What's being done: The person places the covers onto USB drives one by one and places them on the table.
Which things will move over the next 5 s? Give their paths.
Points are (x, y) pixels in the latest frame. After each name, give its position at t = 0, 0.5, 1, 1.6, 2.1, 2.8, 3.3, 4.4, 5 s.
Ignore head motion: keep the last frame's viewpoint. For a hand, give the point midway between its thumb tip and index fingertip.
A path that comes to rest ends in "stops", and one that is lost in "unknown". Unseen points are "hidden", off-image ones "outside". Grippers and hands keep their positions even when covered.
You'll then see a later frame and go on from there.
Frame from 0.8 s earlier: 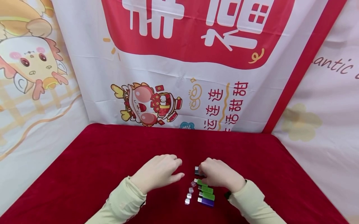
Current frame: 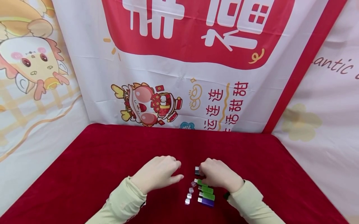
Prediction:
green USB drive: (200, 182) (200, 181) (199, 182) (199, 181) (200, 181) (200, 178) (207, 167) (210, 162) (210, 162)
left hand: (175, 175) (175, 175) (175, 175) (175, 176) (176, 176) (175, 176) (175, 176) (188, 182) (191, 183)
right hand: (202, 180) (202, 179) (199, 179) (200, 181) (200, 181) (200, 179) (206, 171) (208, 166) (207, 166)

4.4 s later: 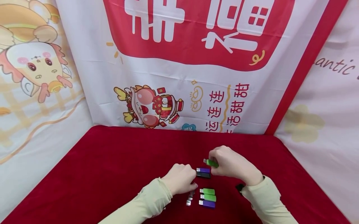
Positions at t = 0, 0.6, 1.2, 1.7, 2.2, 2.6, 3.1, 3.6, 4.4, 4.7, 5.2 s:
green USB drive: (211, 163) (211, 163) (210, 163) (211, 163) (211, 160) (211, 159) (209, 160) (207, 160) (204, 161) stops
left hand: (189, 183) (192, 185) (193, 182) (193, 182) (189, 175) (184, 165) (184, 163) (187, 166) (188, 165) stops
right hand: (209, 168) (208, 167) (208, 168) (208, 168) (208, 165) (208, 164) (207, 163) (203, 164) (201, 165) stops

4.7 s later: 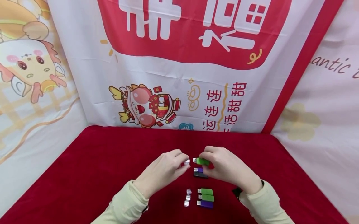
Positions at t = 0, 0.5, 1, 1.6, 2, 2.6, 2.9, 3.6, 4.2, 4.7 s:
green USB drive: (201, 162) (200, 162) (199, 163) (198, 164) (197, 165) stops

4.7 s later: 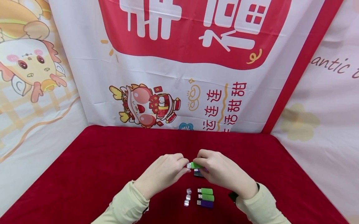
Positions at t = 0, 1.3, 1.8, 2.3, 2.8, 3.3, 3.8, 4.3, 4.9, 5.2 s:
green USB drive: (195, 166) (194, 167) (193, 166) (193, 166) (196, 164) (199, 175) (200, 179) stops
clear USB cap: (188, 166) (187, 167) (187, 166) (187, 166) (191, 164) (194, 176) (195, 179) stops
left hand: (185, 169) (183, 171) (183, 169) (183, 169) (182, 167) (182, 167) (182, 169) (181, 170) (179, 177) (179, 180)
right hand: (193, 169) (191, 171) (192, 170) (193, 170) (197, 167) (202, 175) (201, 180) (202, 177) (201, 186) (203, 189)

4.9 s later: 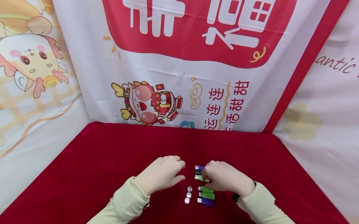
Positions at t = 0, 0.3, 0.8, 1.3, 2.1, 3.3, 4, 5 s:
green USB drive: (206, 189) (206, 189) (206, 189) (205, 189) (205, 189) (208, 175) (212, 170) (212, 170)
left hand: (180, 175) (180, 178) (180, 180) (180, 180) (179, 180) (181, 184) (187, 186) (187, 186)
right hand: (202, 185) (204, 188) (205, 188) (205, 188) (204, 190) (207, 180) (209, 174) (210, 174)

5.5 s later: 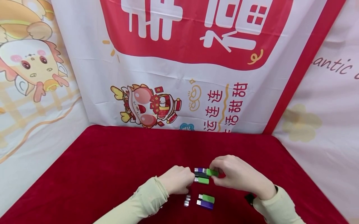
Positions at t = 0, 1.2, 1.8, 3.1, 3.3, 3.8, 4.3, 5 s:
green USB drive: (211, 172) (210, 171) (207, 171) (199, 177) (197, 178) stops
clear USB cap: hidden (182, 170) (182, 170) (185, 176) stops
left hand: (184, 188) (180, 172) (179, 172) (180, 180) (179, 180) (180, 180) (182, 179) (185, 179)
right hand: (208, 176) (207, 176) (204, 176) (197, 180) stops

